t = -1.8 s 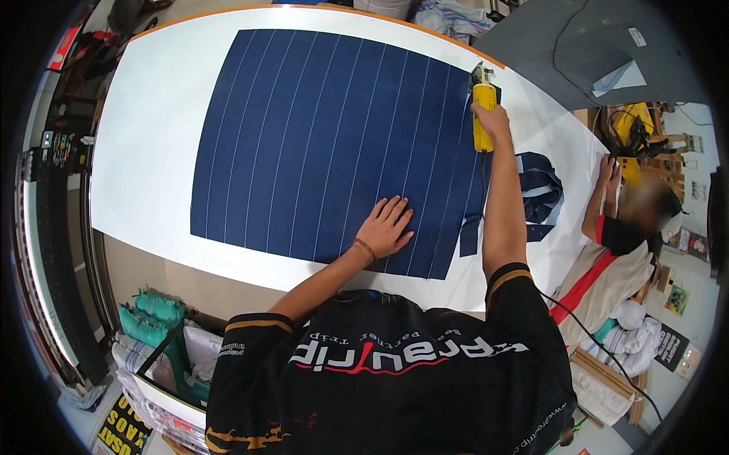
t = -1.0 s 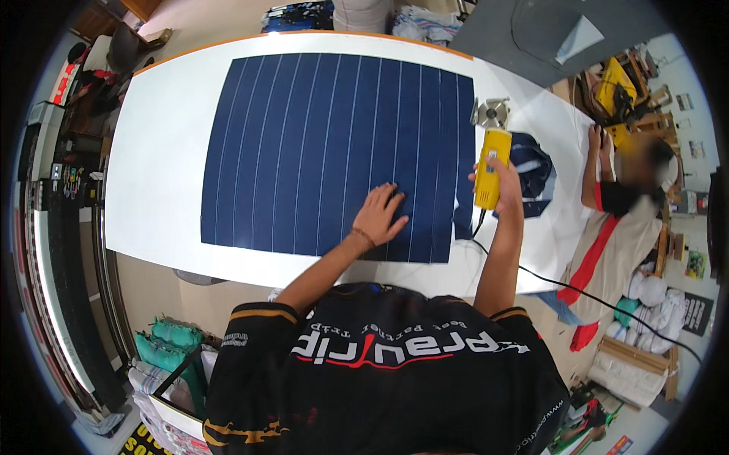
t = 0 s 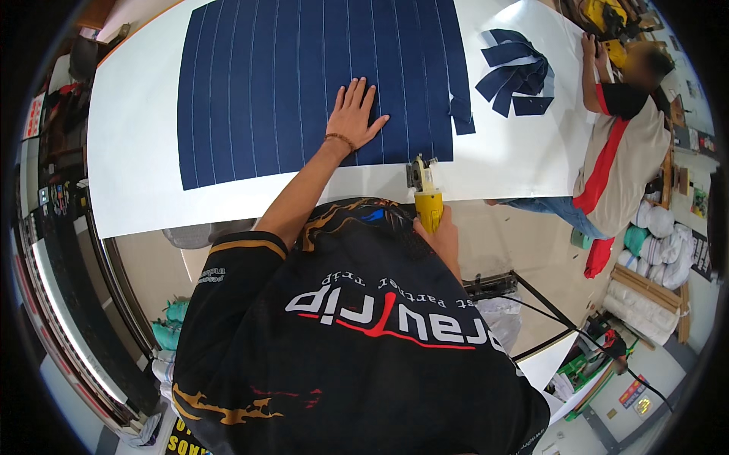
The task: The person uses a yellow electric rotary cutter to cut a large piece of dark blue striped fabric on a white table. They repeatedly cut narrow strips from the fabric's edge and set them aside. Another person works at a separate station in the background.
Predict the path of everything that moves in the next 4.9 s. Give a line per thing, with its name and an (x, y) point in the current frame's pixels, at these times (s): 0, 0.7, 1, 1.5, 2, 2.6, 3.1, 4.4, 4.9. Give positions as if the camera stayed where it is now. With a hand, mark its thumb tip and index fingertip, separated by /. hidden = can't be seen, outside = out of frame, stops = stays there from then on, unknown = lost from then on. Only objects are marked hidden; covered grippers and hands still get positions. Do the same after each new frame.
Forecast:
yellow electric rotary cutter: (427, 199) (426, 191) (427, 175) (429, 151) (428, 123) (426, 83) (422, 53) outside outside
right hand: (415, 219)/(437, 209) (415, 210)/(437, 202) (416, 195)/(437, 187) (417, 168)/(439, 162) (416, 138)/(438, 133) (414, 95)/(438, 90) (410, 60)/(434, 59) outside/(424, 3) outside

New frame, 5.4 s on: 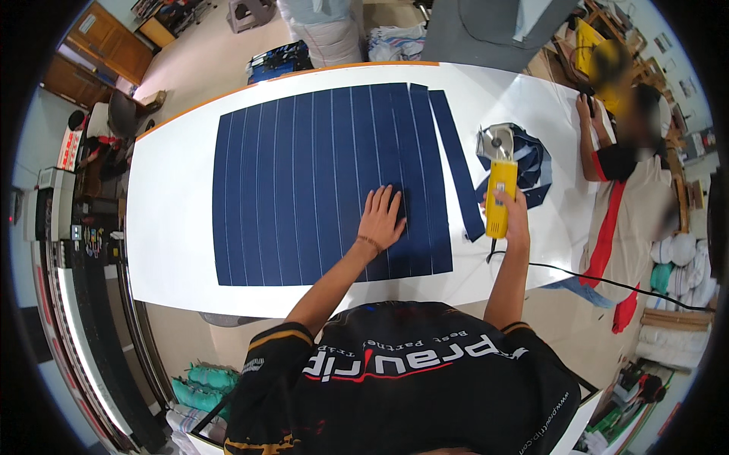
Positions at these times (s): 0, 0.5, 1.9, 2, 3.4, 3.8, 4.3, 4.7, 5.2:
yellow electric rotary cutter: (500, 182) (494, 277) (478, 267) (479, 264) (462, 249) (470, 284) (470, 310) (471, 299) (474, 291)
large dark blue striped fabric sheet: (327, 184) (327, 184) (327, 177) (330, 174) (358, 175) (363, 185) stops
bunch of dark blue fabric strips: (447, 165) (432, 174) (510, 168) (510, 168) hidden hidden hidden hidden hidden
left hand: (404, 220)/(399, 191) (427, 187)/(455, 166) (424, 158)/(398, 127) (429, 155)/(403, 125) (317, 253)/(283, 242) (343, 243)/(309, 227) (402, 221)/(381, 190) (403, 222)/(382, 190) unknown
right hand: (495, 191)/(495, 183) (489, 289)/(490, 277) (485, 283)/(471, 274) (486, 282)/(472, 272) (459, 272)/(469, 251) (461, 302)/(475, 285) (459, 328)/(479, 313) (461, 316)/(481, 303) (464, 308)/(482, 296)

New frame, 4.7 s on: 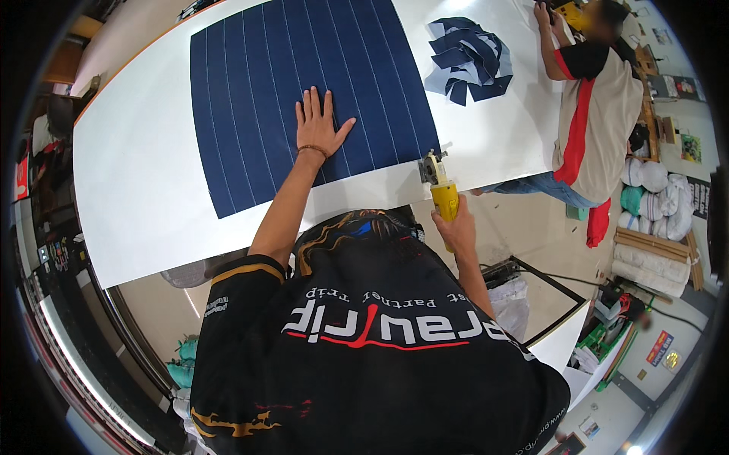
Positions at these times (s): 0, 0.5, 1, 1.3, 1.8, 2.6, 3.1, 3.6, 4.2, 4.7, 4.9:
yellow electric rotary cutter: (442, 193) (443, 185) (442, 174) (440, 159) (431, 122) (416, 65) (406, 35) (396, 10) outside (438, 75) (450, 151)
right hand: (434, 213)/(453, 197) (435, 204)/(453, 190) (434, 191)/(451, 180) (432, 176)/(450, 165) (424, 139)/(443, 129) (410, 79)/(428, 69) (396, 45)/(417, 39) (386, 18)/(407, 13) outside (431, 88)/(430, 82) (441, 163)/(441, 150)

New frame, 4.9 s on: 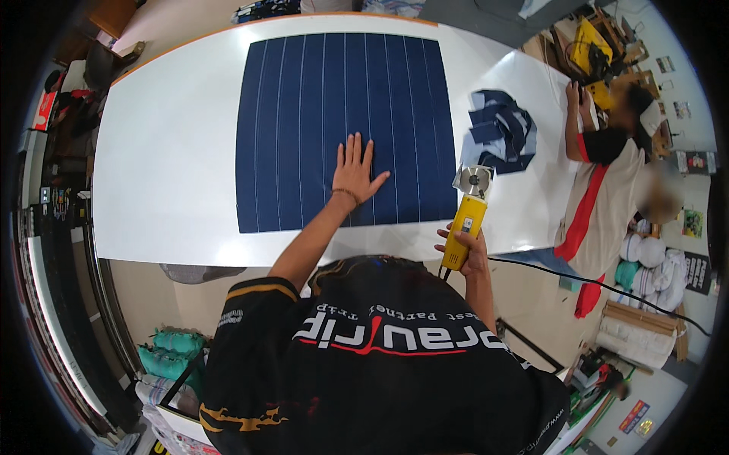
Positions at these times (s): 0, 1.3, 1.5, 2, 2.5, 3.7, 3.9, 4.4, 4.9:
yellow electric rotary cutter: (467, 218) (433, 249) (435, 244) (436, 221) (437, 187) (431, 102) (430, 88) (427, 64) (431, 47)
right hand: (457, 229)/(459, 216) (423, 269)/(440, 256) (424, 264)/(441, 252) (427, 240)/(443, 228) (427, 204)/(445, 196) (421, 113)/(438, 108) (420, 100)/(436, 97) (417, 73)/(433, 71) (419, 54)/(433, 52)

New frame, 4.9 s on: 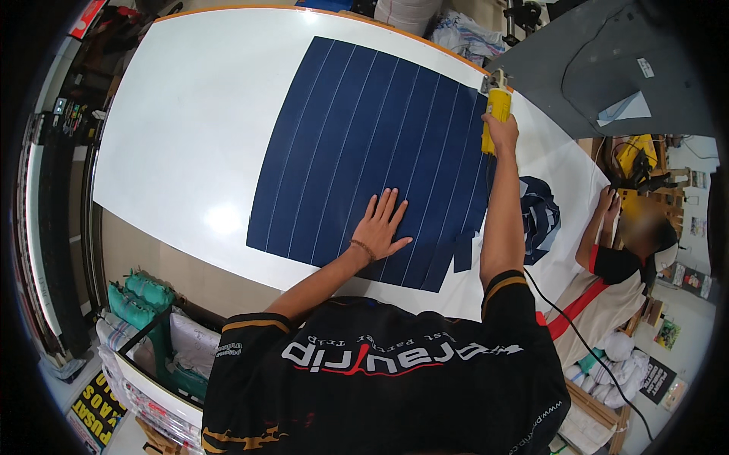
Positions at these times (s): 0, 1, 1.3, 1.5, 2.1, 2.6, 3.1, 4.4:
yellow electric rotary cutter: (497, 111) (407, 317) (404, 313) (403, 311) (409, 302) (418, 284) (427, 264) (452, 194)
right hand: (483, 114)/(496, 115) (391, 334)/(414, 326) (386, 329)/(411, 321) (385, 327)/(410, 319) (391, 319)/(415, 311) (402, 302)/(424, 295) (410, 282)/(432, 275) (436, 207)/(458, 202)

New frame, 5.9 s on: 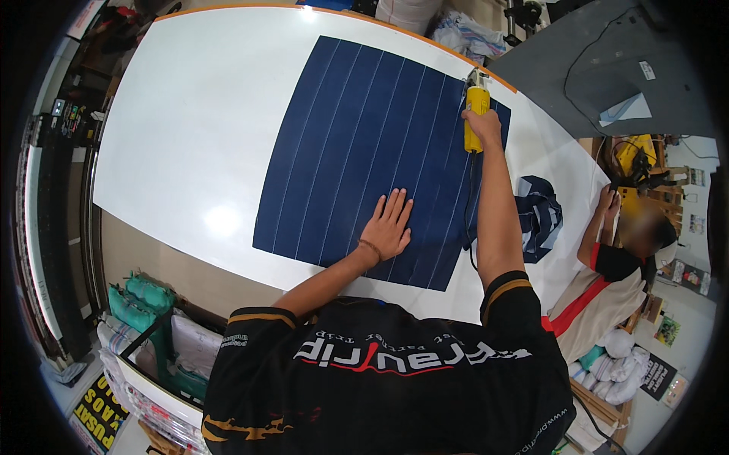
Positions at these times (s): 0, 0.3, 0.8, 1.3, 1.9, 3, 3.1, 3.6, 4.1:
yellow electric rotary cutter: (476, 110) (487, 106) (512, 247) (472, 319) (454, 306) (462, 299) (464, 291) (457, 292) (446, 308)
large dark blue striped fabric sheet: (372, 159) (372, 159) (372, 159) (372, 159) (372, 159) (433, 166) (426, 170) (431, 175) (421, 185)
bunch of dark blue fabric strips: hidden hidden (482, 208) (469, 190) (535, 229) stops
left hand: (408, 230)/(408, 200) (407, 230)/(408, 199) (419, 205)/(425, 175) (459, 184)/(477, 184) (511, 186)/(521, 164) (435, 222)/(443, 196) (435, 234)/(441, 207) (401, 219)/(392, 187) (370, 242)/(352, 207)
right hand: (464, 115)/(482, 117) (474, 110)/(485, 112) (502, 258)/(505, 244) (461, 331)/(466, 318) (446, 322)/(450, 308) (455, 314)/(455, 300) (458, 306)/(457, 292) (446, 302)/(449, 293) (432, 319)/(442, 313)

